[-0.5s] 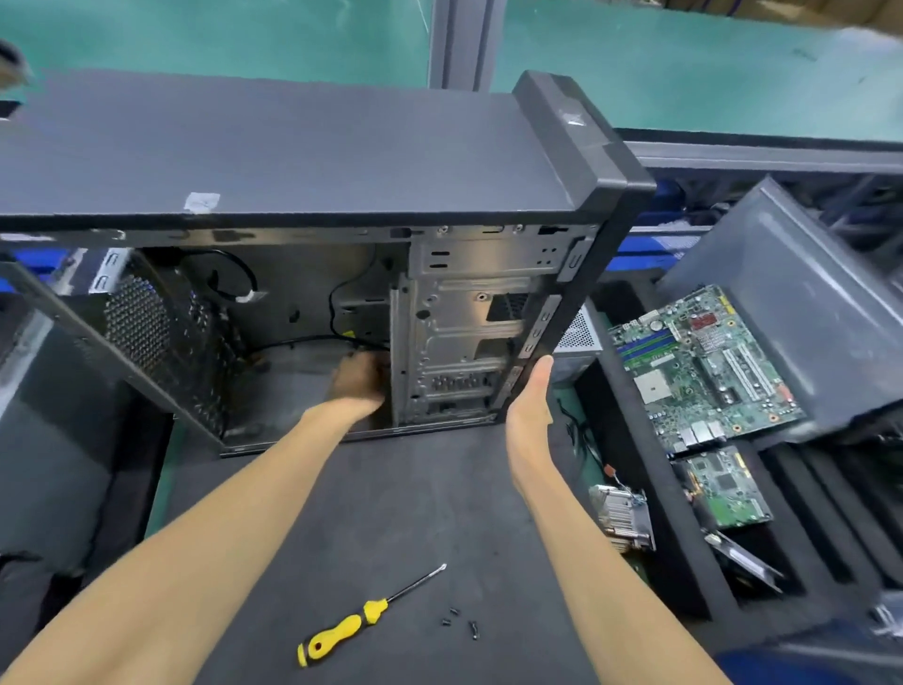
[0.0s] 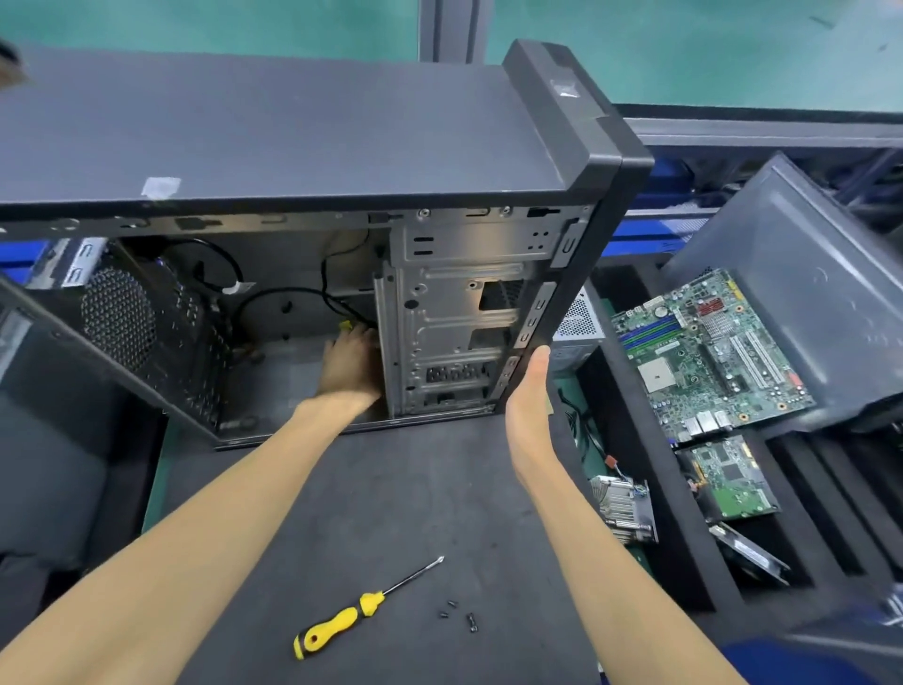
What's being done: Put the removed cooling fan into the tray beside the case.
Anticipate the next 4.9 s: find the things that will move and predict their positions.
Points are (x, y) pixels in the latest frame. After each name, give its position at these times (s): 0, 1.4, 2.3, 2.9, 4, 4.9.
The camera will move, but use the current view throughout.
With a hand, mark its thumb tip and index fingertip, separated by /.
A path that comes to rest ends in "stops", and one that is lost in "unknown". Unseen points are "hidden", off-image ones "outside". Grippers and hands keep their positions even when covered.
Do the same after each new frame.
white cable tie: hidden (457, 507) (532, 563) (533, 570) (577, 591) (658, 570)
black case cable: (301, 291) (311, 351) stops
left hand: (373, 361)/(378, 332) (422, 562)/(439, 557) (472, 593)/(473, 587) (496, 596)/(490, 594) (510, 612)/(507, 606) (640, 570)/(650, 577)
right hand: (537, 349)/(525, 355) (487, 511)/(464, 508) (540, 571)/(527, 577) (528, 558)/(519, 560) (571, 565)/(565, 567) (676, 576)/(666, 591)

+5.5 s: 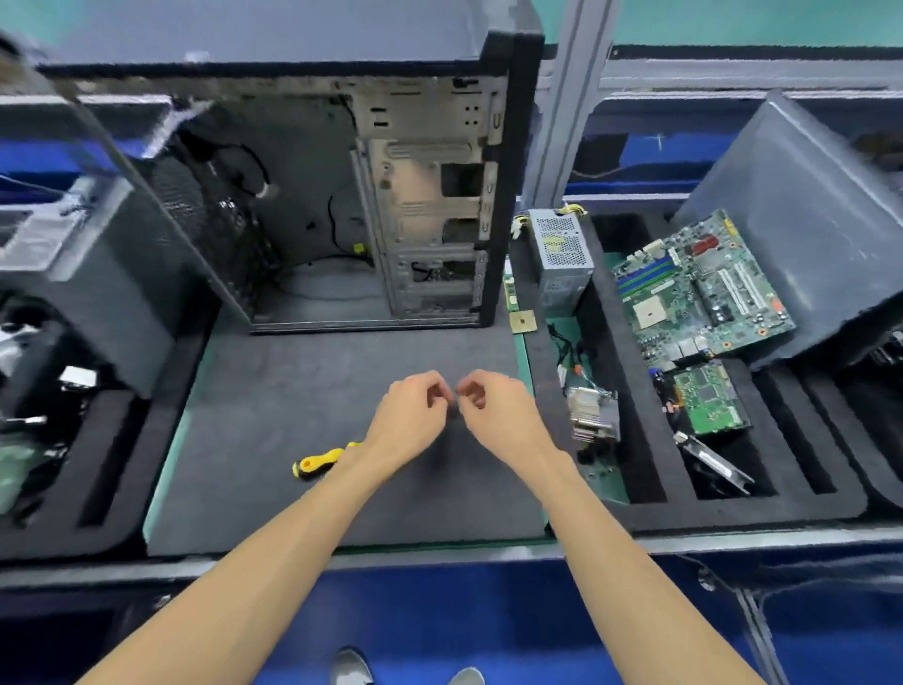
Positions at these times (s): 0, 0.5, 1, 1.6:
yellow and black screwdriver: (347, 451) (339, 460) (25, 522) outside
left hand: (428, 403)/(450, 407) (351, 461)/(354, 451) (94, 494)/(80, 500) outside
right hand: (467, 399)/(458, 394) (360, 449)/(360, 447) (103, 470)/(79, 470) outside

